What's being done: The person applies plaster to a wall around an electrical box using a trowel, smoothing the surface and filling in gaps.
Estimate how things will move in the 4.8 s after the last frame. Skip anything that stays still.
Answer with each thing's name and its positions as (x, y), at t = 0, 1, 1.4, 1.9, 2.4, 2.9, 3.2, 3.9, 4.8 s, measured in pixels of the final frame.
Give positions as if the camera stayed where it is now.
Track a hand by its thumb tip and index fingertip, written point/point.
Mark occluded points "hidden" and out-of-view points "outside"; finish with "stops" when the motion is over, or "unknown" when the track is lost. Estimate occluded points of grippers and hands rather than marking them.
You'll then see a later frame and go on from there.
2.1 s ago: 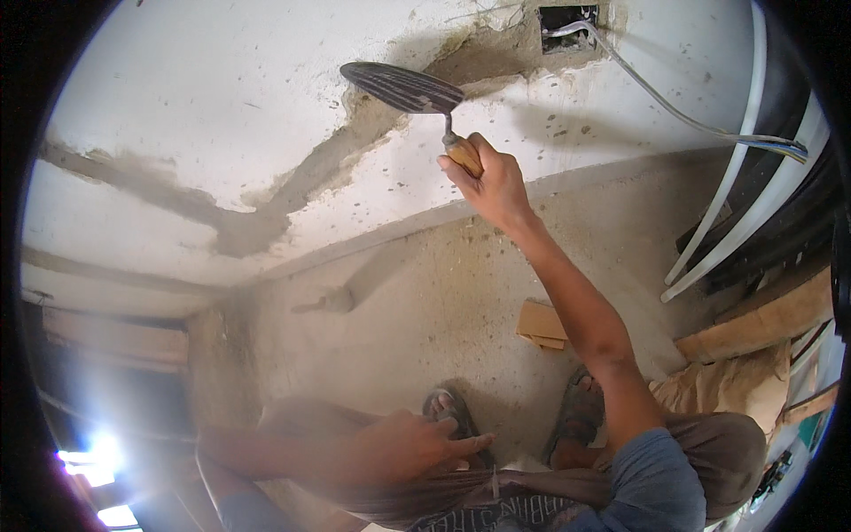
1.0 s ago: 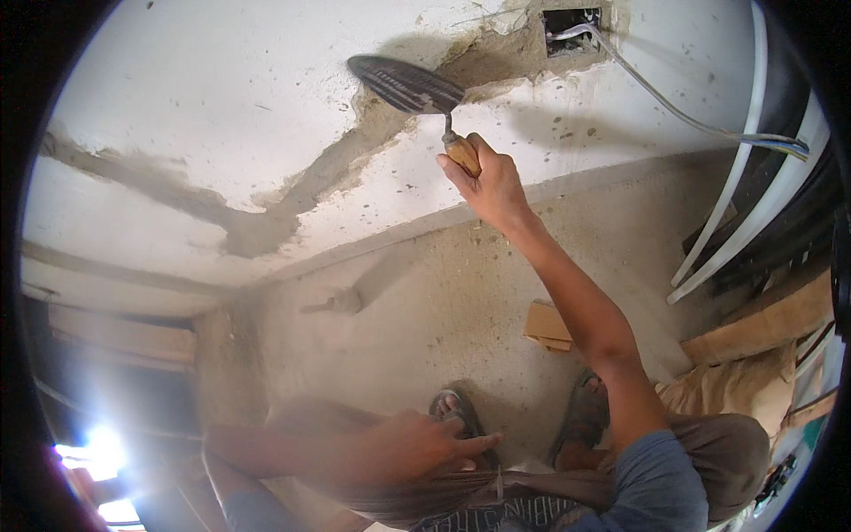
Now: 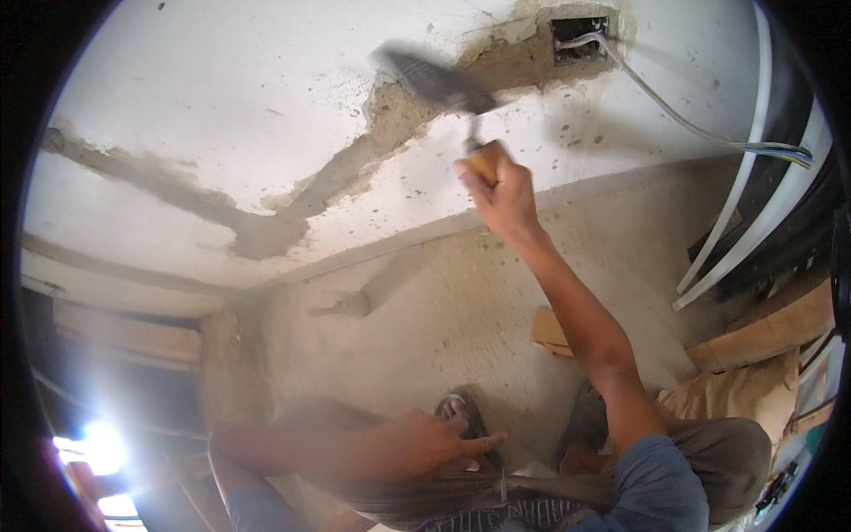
steel trowel with wooden handle: (449, 89) (488, 83) (451, 98) (464, 100) (504, 104) (429, 114) (425, 123) (420, 128) (470, 98)
left hand: (470, 474)/(503, 434) (467, 470)/(505, 438) (468, 474)/(501, 439) (469, 474)/(501, 439) (466, 477)/(501, 445) (466, 479)/(500, 447) stops
right hand: (455, 166)/(474, 162) (457, 164)/(476, 164) (451, 171)/(469, 174) (453, 176)/(467, 179) (448, 179)/(465, 175) (444, 180)/(461, 181) (440, 189)/(458, 188) (433, 189)/(453, 192) (433, 179)/(450, 178)

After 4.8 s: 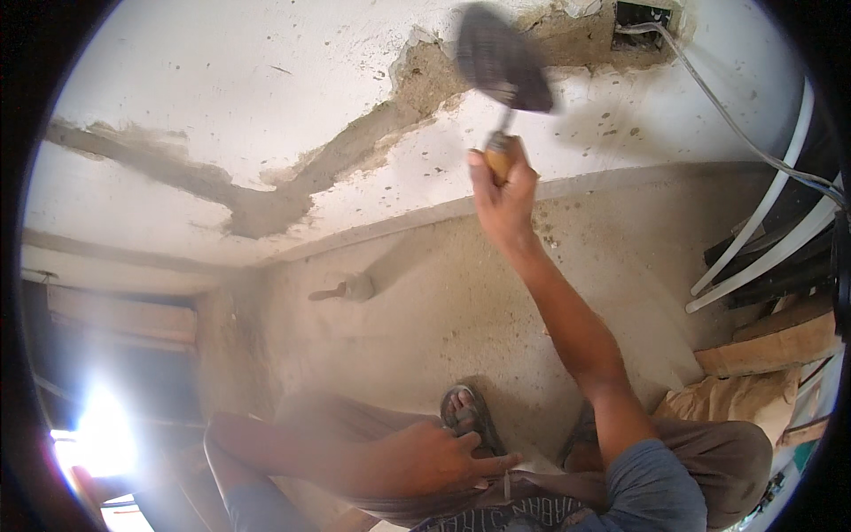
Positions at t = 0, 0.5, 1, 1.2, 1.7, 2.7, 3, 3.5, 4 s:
steel trowel with wooden handle: (505, 73) (466, 87) (450, 73) (443, 79) (456, 90) (493, 90) (444, 104) (434, 104) (424, 119)
right hand: (459, 160)/(476, 159) (460, 177)/(475, 174) (463, 154)/(484, 150) (463, 158)/(483, 153) (464, 173)/(481, 165) (459, 167)/(478, 166) (452, 175)/(469, 172) (449, 172)/(465, 168) (438, 183)/(457, 178)

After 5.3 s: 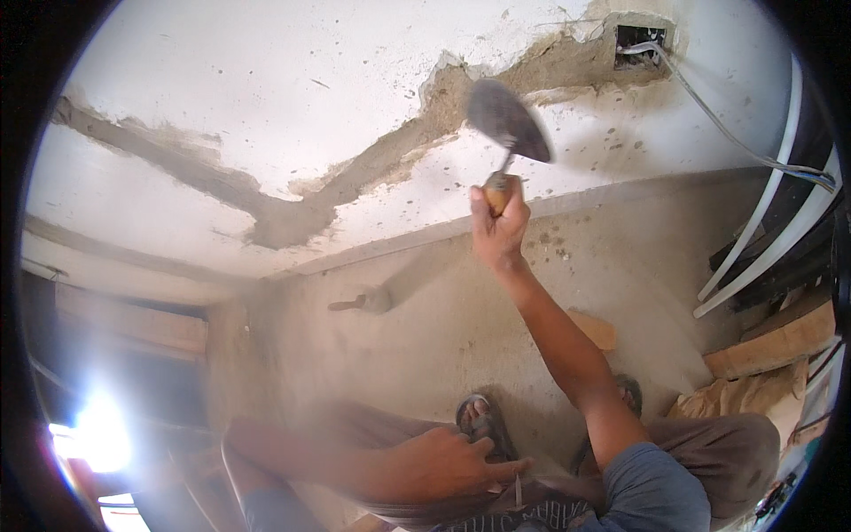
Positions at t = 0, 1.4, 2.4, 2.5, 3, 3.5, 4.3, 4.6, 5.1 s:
steel trowel with wooden handle: (509, 130) (457, 119) (456, 111) (395, 152) (414, 255) (529, 237) (630, 53) (620, 32) (598, 49)
left hand: (490, 491)/(532, 461) (489, 491)/(531, 463) (498, 488)/(538, 458) (499, 489)/(538, 456) (490, 343)/(523, 292) (463, 200)/(483, 158) (549, 271)/(542, 258) (527, 396)/(531, 371) (536, 391)/(536, 371)
right hand: (469, 189)/(484, 188) (450, 192)/(465, 190) (435, 190)/(454, 181) (420, 213)/(437, 201) (450, 315)/(463, 302) (515, 287)/(520, 286) (607, 112)/(598, 139) (597, 101)/(592, 127) (584, 114)/(585, 141)

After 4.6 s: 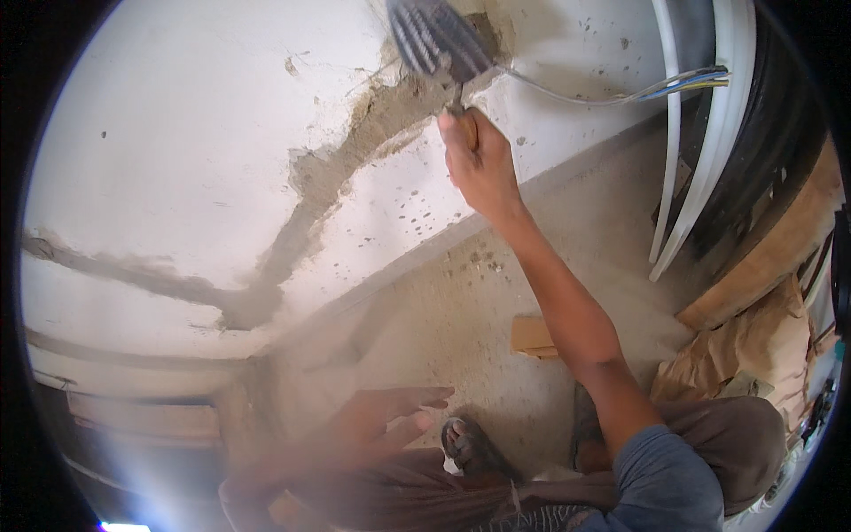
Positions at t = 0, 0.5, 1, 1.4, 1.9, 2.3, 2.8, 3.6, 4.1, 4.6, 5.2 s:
steel trowel with wooden handle: (444, 49) (434, 74) (408, 108) (460, 42) (468, 28) (437, 49) (436, 49) (400, 136) (501, 123) (473, 162) (472, 172)
left hand: (430, 411)/(446, 388) (453, 405)/(461, 386) (461, 394)/(470, 381) (463, 396)/(473, 387) (465, 394)/(475, 391) (471, 398)/(480, 392) (476, 402)/(483, 397) (478, 401)/(483, 399) (465, 416)/(475, 406) (415, 342)/(424, 333) (456, 212)/(480, 224)
right hand: (437, 128)/(453, 149) (435, 143)/(453, 164) (424, 172)/(442, 178) (448, 115)/(464, 133) (456, 97)/(466, 122) (430, 118)/(445, 137) (436, 109)/(454, 133) (426, 196)/(448, 199) (488, 174)/(482, 189) (457, 204)/(452, 221) (462, 220)/(459, 227)

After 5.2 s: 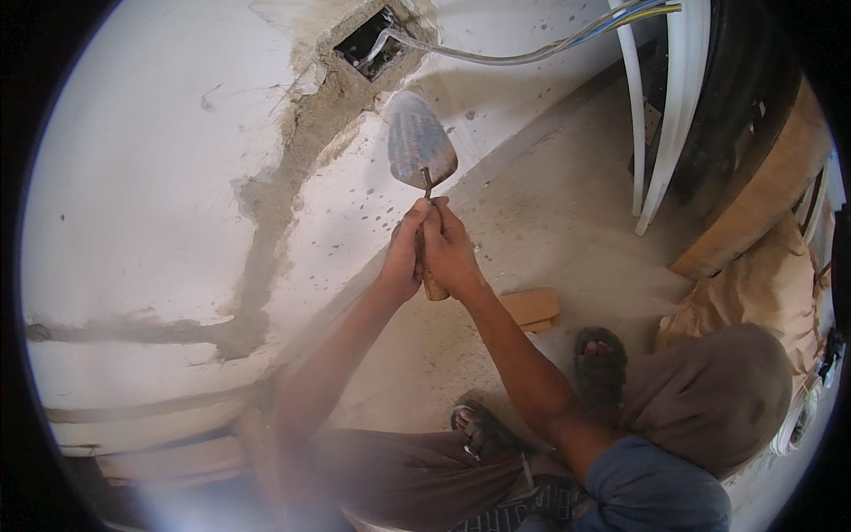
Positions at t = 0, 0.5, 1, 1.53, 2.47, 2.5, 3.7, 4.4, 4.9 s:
steel trowel with wooden handle: (423, 158) (415, 161) (398, 174) (391, 172) (385, 190) (389, 185) (405, 56) (362, 81) (381, 42)
left hand: (412, 204)/(443, 210) (408, 207)/(435, 210) (402, 222)/(424, 215) (398, 220)/(418, 213) (410, 224)/(422, 215) (409, 228)/(421, 220) (445, 463)/(460, 426) (448, 463)/(464, 428) (454, 466)/(472, 429)
right hand: (420, 211)/(420, 217) (419, 216)/(421, 213) (410, 233)/(414, 225) (401, 233)/(407, 215) (400, 239)/(404, 233) (400, 244)/(403, 239) (413, 124)/(429, 129) (394, 126)/(421, 132) (399, 106)/(416, 112)

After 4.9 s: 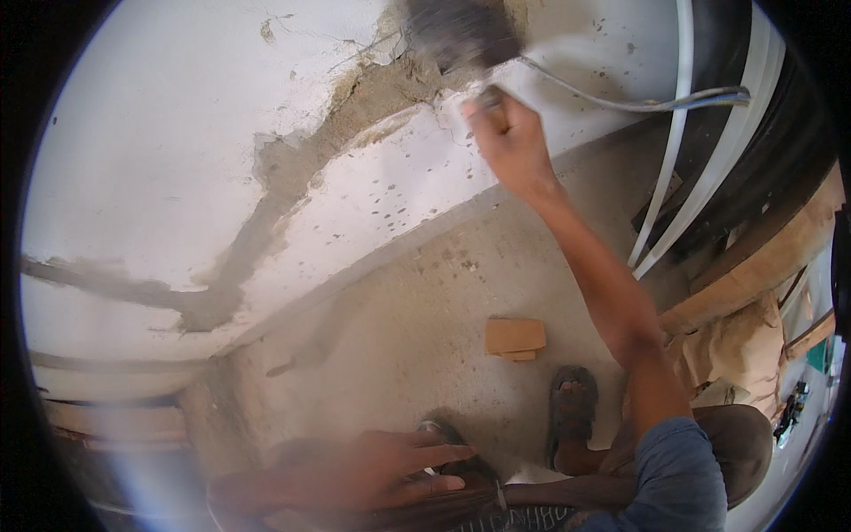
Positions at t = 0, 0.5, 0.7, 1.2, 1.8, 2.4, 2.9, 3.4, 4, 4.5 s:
steel trowel with wooden handle: (464, 37) (522, 24) (496, 30) (482, 46) (452, 53) (405, 67) (447, 42) (413, 58) (393, 65) (396, 79)
left hand: (451, 489)/(469, 453) (454, 495)/(471, 460) (447, 496)/(465, 462) (457, 502)/(479, 464) (457, 500)/(476, 462) (456, 496)/(472, 458) (456, 502)/(469, 469) (450, 508)/(465, 475) stops
right hand: (462, 107)/(472, 118) (464, 102)/(472, 105) (472, 98)/(481, 111) (469, 113)/(479, 128) (462, 117)/(475, 129) (434, 118)/(453, 126) (446, 122)/(462, 121) (425, 129)/(446, 131) (411, 124)/(443, 126) (426, 131)/(449, 133)

